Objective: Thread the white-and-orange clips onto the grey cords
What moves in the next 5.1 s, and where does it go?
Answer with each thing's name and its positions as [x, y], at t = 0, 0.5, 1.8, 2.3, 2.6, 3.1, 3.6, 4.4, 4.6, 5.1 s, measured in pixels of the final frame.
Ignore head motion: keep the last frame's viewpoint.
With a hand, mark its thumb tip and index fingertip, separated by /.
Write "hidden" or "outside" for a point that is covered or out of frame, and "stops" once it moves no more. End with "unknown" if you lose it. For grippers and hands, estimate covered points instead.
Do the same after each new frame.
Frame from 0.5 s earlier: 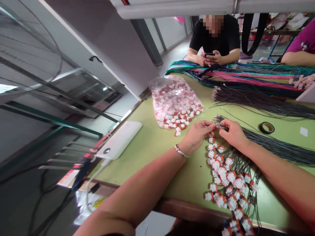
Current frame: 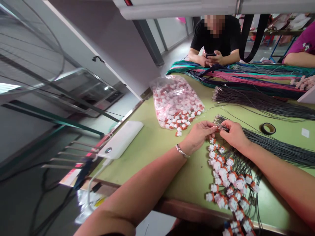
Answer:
white-and-orange clip: [217, 128] [217, 128] [217, 129] [215, 146] [212, 133] [212, 133] [212, 133] hidden hidden hidden
white-and-orange clip: hidden hidden hidden hidden hidden [208, 122] [214, 126] [215, 128] stops
left hand: [219, 128]/[215, 129] [218, 128]/[215, 127] [221, 132]/[215, 129] [216, 147]/[216, 146] [191, 120]/[195, 121] [210, 125]/[212, 121] [215, 128]/[214, 125] [217, 128]/[215, 128] [220, 129]/[216, 129] [217, 127]/[215, 128]
right hand: [222, 131]/[221, 131] [221, 129]/[220, 130] [221, 132]/[221, 131] [222, 125]/[222, 128] [222, 125]/[224, 129] [222, 127]/[223, 129] [223, 129]/[223, 130] stops

